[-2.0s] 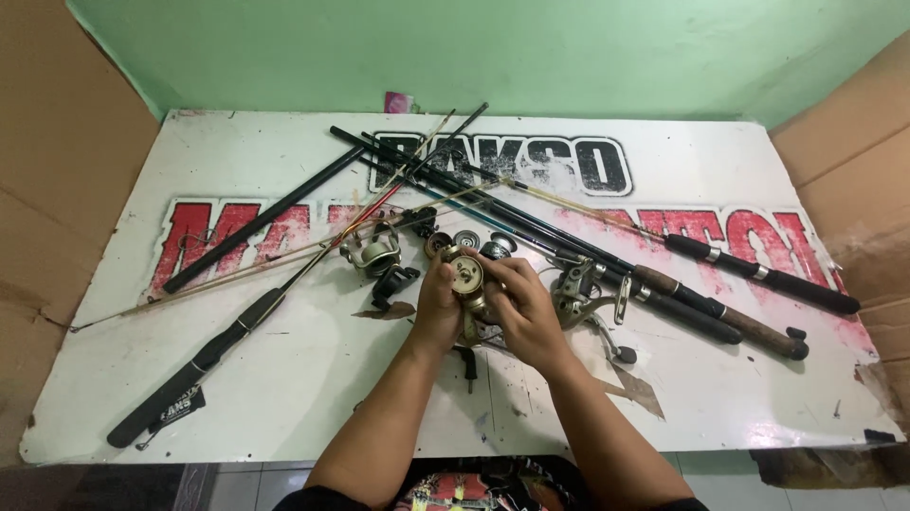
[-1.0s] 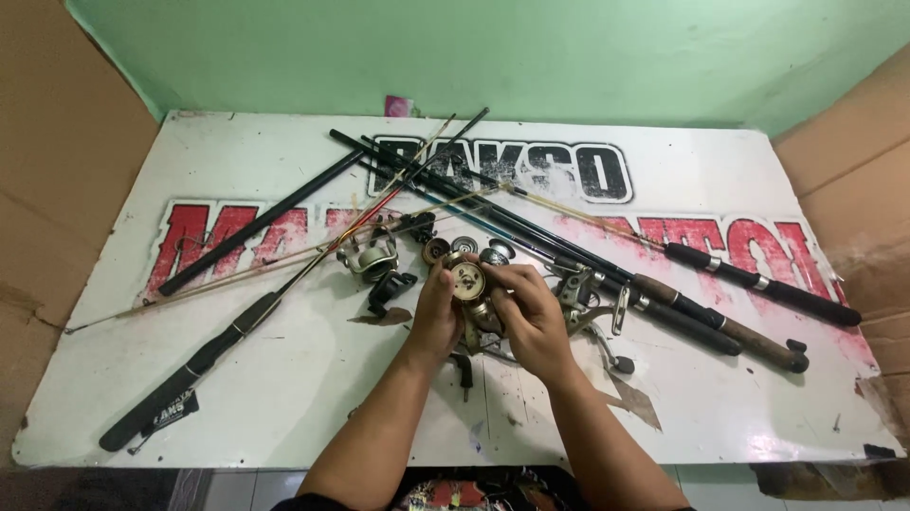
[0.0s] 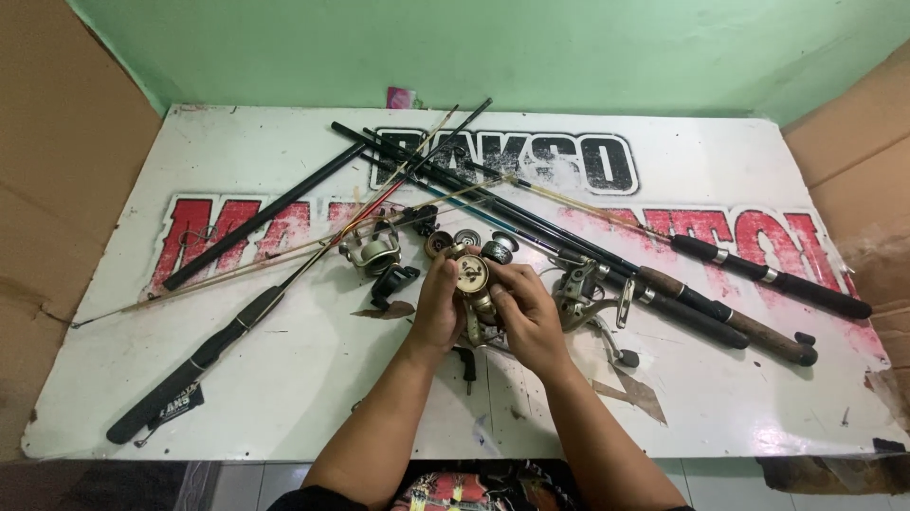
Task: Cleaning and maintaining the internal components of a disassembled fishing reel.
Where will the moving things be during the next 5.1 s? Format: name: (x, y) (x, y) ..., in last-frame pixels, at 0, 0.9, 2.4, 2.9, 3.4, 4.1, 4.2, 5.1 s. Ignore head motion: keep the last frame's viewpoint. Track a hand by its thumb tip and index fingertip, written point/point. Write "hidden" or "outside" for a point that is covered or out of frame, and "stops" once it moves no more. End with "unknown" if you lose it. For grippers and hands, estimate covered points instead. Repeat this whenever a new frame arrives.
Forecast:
left hand: (445, 260)/(475, 250) (441, 260)/(475, 250) (452, 269)/(478, 264) (456, 271)/(476, 257) (455, 271)/(478, 258) (464, 280)/(482, 242) (486, 294)/(485, 248) (491, 296)/(477, 267)
right hand: (499, 286)/(491, 260) (496, 287)/(488, 261) (499, 295)/(490, 269) (502, 295)/(494, 267) (502, 297)/(493, 270) (508, 302)/(504, 269) (518, 293)/(516, 259) (514, 288)/(506, 273)

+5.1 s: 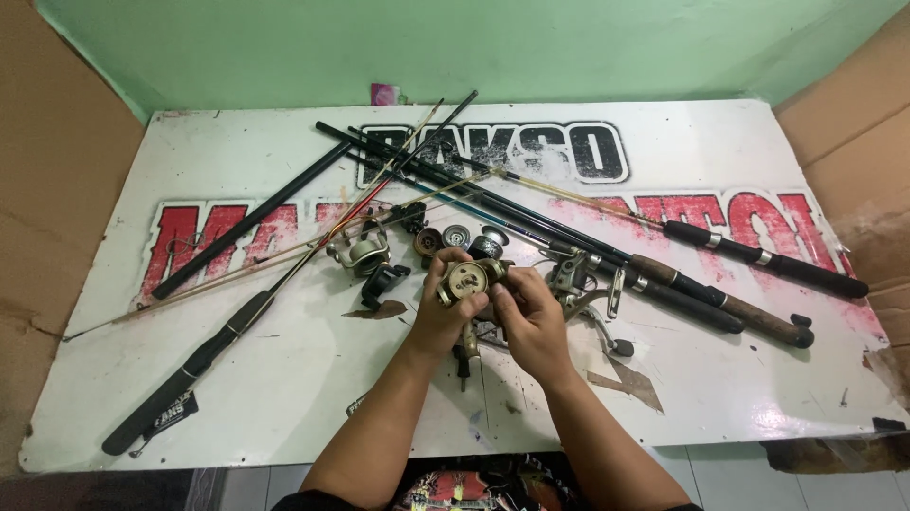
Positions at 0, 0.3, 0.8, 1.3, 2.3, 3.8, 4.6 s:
gold spinning reel body: (468, 288) (466, 287) (456, 279) (455, 276) (465, 286) (449, 307) (446, 303)
left hand: (478, 293)/(463, 264) (476, 294)/(460, 265) (471, 276)/(455, 246) (464, 267)/(451, 244) (474, 268)/(472, 252) (445, 295)/(460, 272) (440, 290)/(456, 268)
right hand: (500, 284)/(492, 269) (496, 284)/(488, 269) (479, 309)/(465, 293) (469, 328)/(455, 317) (480, 339)/(461, 317) (491, 317)/(472, 300) (485, 317)/(466, 302)

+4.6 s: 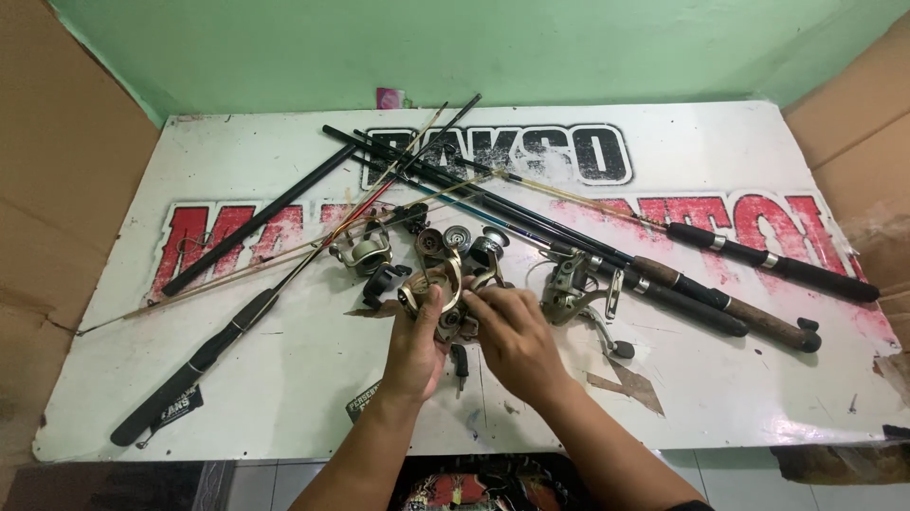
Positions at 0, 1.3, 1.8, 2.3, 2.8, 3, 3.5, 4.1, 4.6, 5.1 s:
left hand: (434, 287)/(452, 266) (438, 293)/(452, 269) (438, 292)/(449, 268) (432, 291)/(443, 271) (414, 286)/(426, 272) (422, 289)/(439, 277) (433, 289)/(447, 279) (426, 292)/(430, 279) (422, 292)/(423, 283) (437, 291)/(453, 273)
right hand: (481, 315)/(462, 300) (493, 309)/(471, 293) (503, 300)/(486, 280) (502, 301)/(490, 280) (500, 301)/(481, 287) (503, 296)/(484, 282) (504, 295)/(488, 277) (496, 311)/(497, 287) (493, 324)/(477, 319) (475, 336)/(463, 321)

